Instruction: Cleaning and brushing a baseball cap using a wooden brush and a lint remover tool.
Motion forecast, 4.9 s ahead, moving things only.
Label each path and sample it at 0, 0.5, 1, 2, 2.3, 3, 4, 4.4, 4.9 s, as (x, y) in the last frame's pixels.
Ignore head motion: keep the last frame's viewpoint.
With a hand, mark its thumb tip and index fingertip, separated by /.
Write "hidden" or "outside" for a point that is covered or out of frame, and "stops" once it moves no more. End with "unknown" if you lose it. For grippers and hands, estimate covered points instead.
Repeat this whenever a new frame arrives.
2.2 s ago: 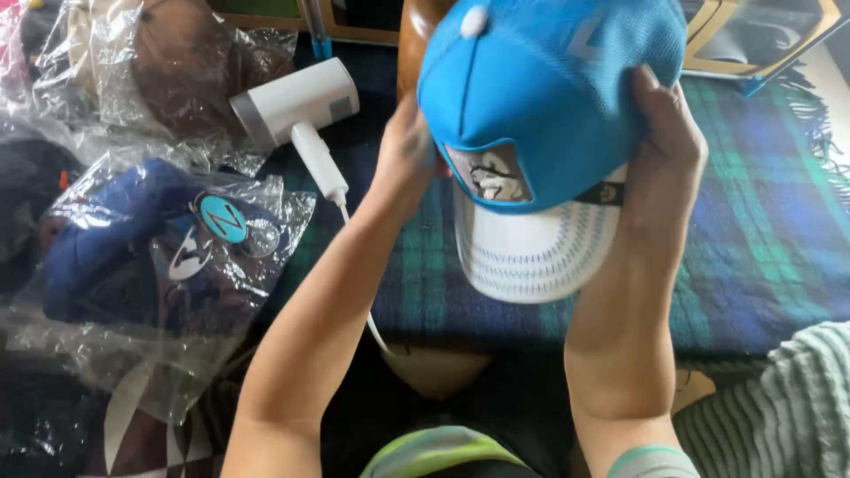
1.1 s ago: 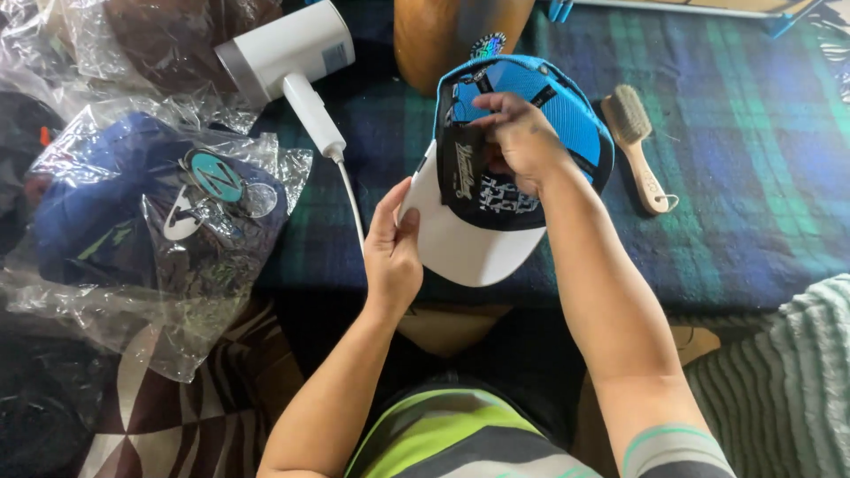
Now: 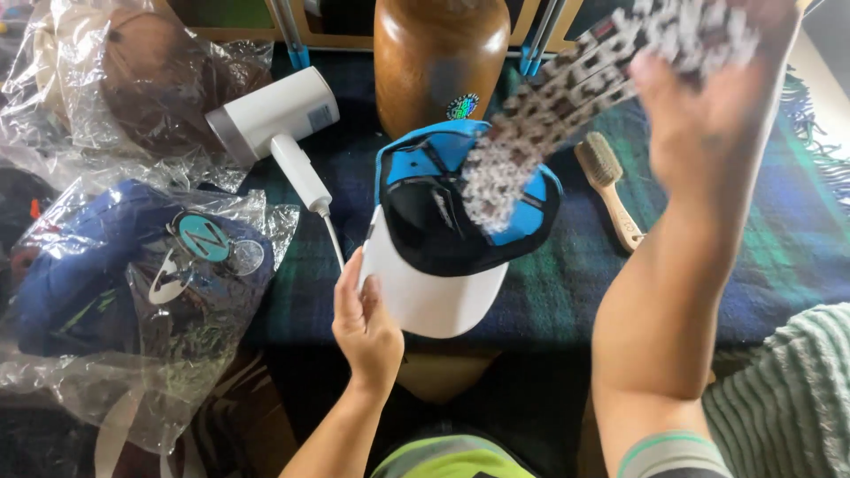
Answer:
blue and white baseball cap: (452, 228) (443, 224) (446, 226) (521, 223) (528, 209) (510, 219) (497, 203) (493, 209) (490, 213)
wooden brush: (610, 189) (610, 189) (610, 189) (732, 173) (530, 180) (506, 145) (452, 193) (469, 173) (451, 193)
patterned cap insert strip: (584, 93) (521, 108) (452, 135) stops
left hand: (375, 284)/(362, 256) (365, 295)/(354, 276) (375, 297)/(361, 279) (420, 249)/(406, 215) (436, 267)/(429, 229) (447, 268)/(429, 230) (429, 258)/(401, 219) (432, 262)/(403, 220) (432, 263)/(408, 228)
right hand: (638, 63)/(703, 4) (528, 18)/(511, 11) (519, 49)/(505, 68) (695, 235)/(730, 226) (565, 230)/(557, 207) (513, 189)/(523, 173) (473, 214)/(479, 201) (486, 201)/(492, 180) (480, 213)/(485, 195)

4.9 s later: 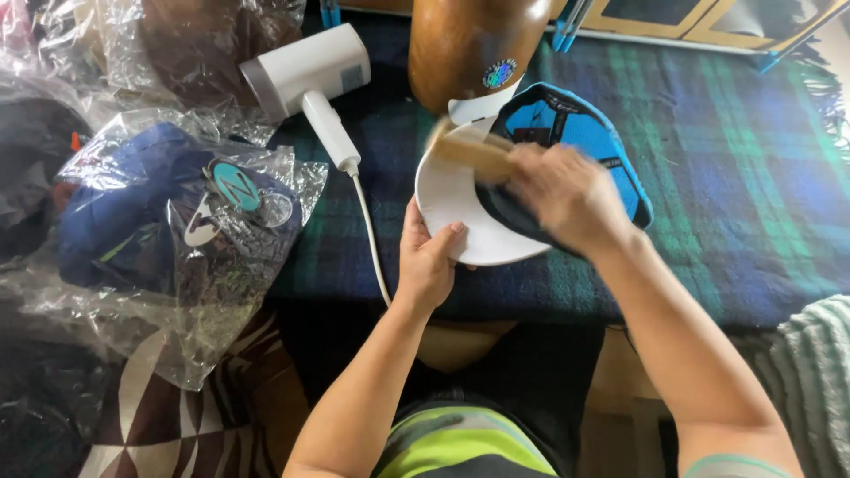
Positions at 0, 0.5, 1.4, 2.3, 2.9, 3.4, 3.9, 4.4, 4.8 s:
blue and white baseball cap: (525, 179) (529, 176) (533, 170) (474, 137) (441, 142) (460, 137) (449, 143) (456, 141) (466, 142)
wooden brush: (487, 157) (489, 152) (467, 212) (574, 152) (528, 186) (517, 210) (543, 213) (515, 247) (502, 239)
left hand: (462, 226)/(440, 189) (459, 223)/(435, 187) (457, 223)/(433, 188) (473, 238)/(441, 186) (444, 214)/(384, 182) (459, 209)/(403, 170) (451, 219)/(411, 180) (440, 214)/(405, 174) (448, 226)/(411, 186)
right hand: (516, 176)/(523, 159) (511, 177)/(525, 165) (496, 195)/(510, 186) (545, 206)/(571, 180) (545, 224)/(549, 203) (533, 252)/(544, 225) (553, 252)/(560, 237) (533, 264)/(548, 246) (528, 248)/(538, 240)

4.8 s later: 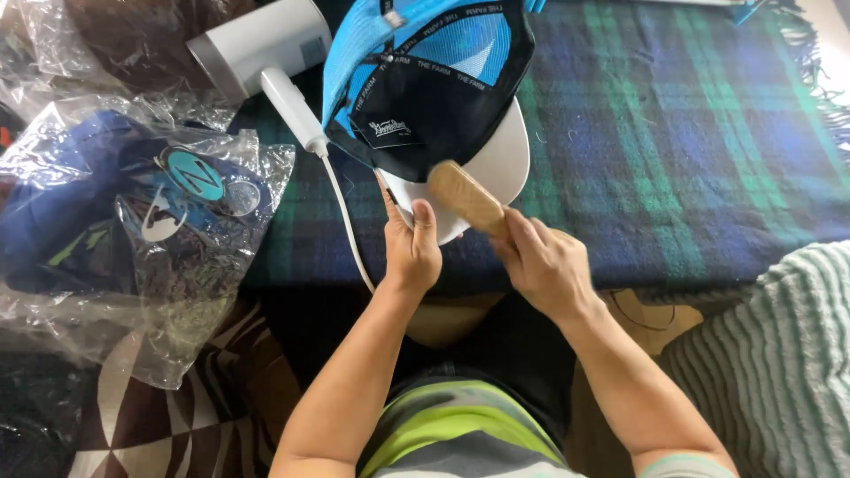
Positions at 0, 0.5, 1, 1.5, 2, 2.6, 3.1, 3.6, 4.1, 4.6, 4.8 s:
blue and white baseball cap: (432, 106) (438, 104) (496, 78) (496, 77) (489, 71) (477, 104) (450, 89) (486, 103) (467, 95) (491, 95) (484, 96)
wooden brush: (478, 207) (580, 150) (461, 142) (564, 92) (459, 155) (448, 147) (485, 130) (538, 108) (502, 98) (503, 98) (464, 136)
left hand: (419, 198)/(378, 159) (428, 197)/(380, 160) (443, 180)/(434, 153) (429, 178)/(434, 165) (459, 169)/(464, 160) (371, 148)/(412, 137) (430, 176)/(426, 174) (431, 175)/(412, 144) (426, 174)/(409, 141) (429, 179)/(418, 149) (423, 177)/(412, 150)
right hand: (505, 214)/(514, 205) (569, 194)/(578, 197) (489, 201)/(486, 171) (580, 152)/(565, 143) (494, 195)/(489, 163) (482, 196)/(480, 168) (512, 172)/(505, 151) (548, 162)/(539, 123) (537, 152)/(527, 121) (520, 150)/(522, 126) (494, 177)/(490, 155)

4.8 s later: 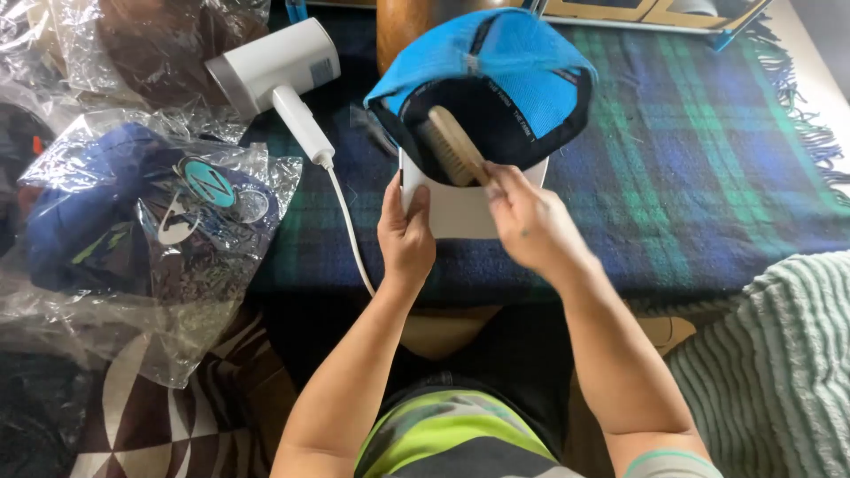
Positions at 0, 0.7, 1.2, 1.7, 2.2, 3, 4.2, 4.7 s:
blue and white baseball cap: (481, 117) (466, 115) (469, 118) (475, 119) (464, 124) (492, 126) (459, 182) (459, 191)
wooden brush: (462, 153) (483, 117) (442, 150) (437, 141) (419, 133) (572, 132) (517, 87) (649, 51)
left hand: (423, 191)/(413, 166) (425, 191)/(413, 163) (417, 190)/(407, 163) (415, 195)/(403, 170) (416, 194)/(399, 168) (412, 169)/(406, 144) (437, 128)/(428, 119) (412, 133)/(410, 124)
right hand: (490, 191)/(486, 170) (508, 162)/(507, 141) (482, 181)/(476, 172) (476, 174)/(476, 160) (477, 192)/(478, 185) (591, 182)/(595, 150) (493, 146)/(497, 141) (582, 114)/(559, 97)

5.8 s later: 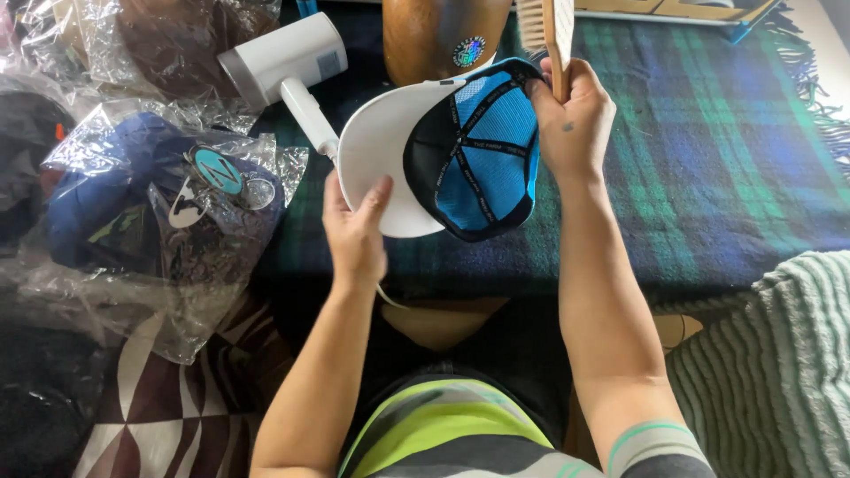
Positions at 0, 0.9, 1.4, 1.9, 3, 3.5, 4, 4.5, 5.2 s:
blue and white baseball cap: (445, 153) (417, 127) (432, 113) (429, 113) (448, 104) (435, 100) (451, 110) (456, 120) (442, 114)
wooden brush: (555, 37) (475, 180) (467, 166) (524, 127) (479, 152) (553, 156) (604, 90) (609, 96) (596, 101)
left hand: (381, 175)/(358, 151) (334, 144)/(331, 127) (354, 135)/(343, 118) (350, 124)/(330, 94) (365, 116)/(334, 75) (355, 109)/(319, 67) (371, 123)/(342, 76) (377, 127)/(350, 82) (363, 125)/(332, 83)
right hand: (536, 79)/(544, 71) (496, 220)/(488, 195) (496, 218)/(490, 191) (537, 182)/(532, 156) (496, 204)/(494, 178) (539, 205)/(560, 223) (527, 135)/(551, 139) (537, 131)/(554, 140) (535, 166)/(559, 148)

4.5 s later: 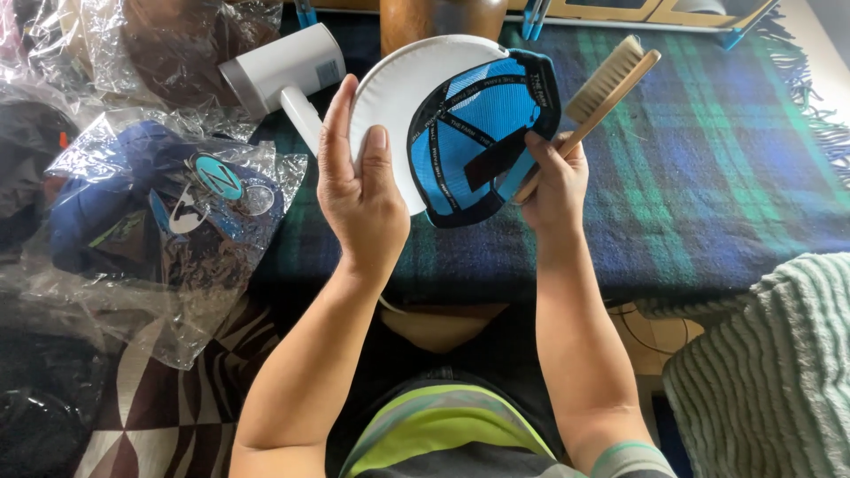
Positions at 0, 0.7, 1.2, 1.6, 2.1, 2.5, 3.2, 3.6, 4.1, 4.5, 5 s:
blue and white baseball cap: (452, 129) (436, 122) (447, 136) (448, 127) (450, 128) (424, 113) (486, 97) (464, 87) (478, 85) (454, 82) (459, 85)
wooden brush: (600, 104) (588, 109) (663, 82) (509, 146) (470, 177) (511, 170) (641, 27) (634, 31) (470, 184) (452, 193) (445, 180)
left hand: (374, 135)/(347, 93) (360, 133)/(330, 93) (378, 127)/(356, 81) (374, 138)/(342, 99) (378, 143)/(346, 108) (338, 121)/(302, 82) (463, 7)/outside (416, 60)/(414, 21) (433, 41)/outside (416, 34)/outside (416, 40)/outside
right hand: (532, 138)/(548, 147) (531, 173)/(554, 155) (619, 140)/(632, 132) (522, 197)/(515, 174) (499, 218)/(495, 194) (522, 207)/(536, 186) (560, 76)/(588, 84) (591, 98)/(611, 110) (506, 213)/(491, 178) (484, 214)/(475, 180) (483, 210)/(475, 178)

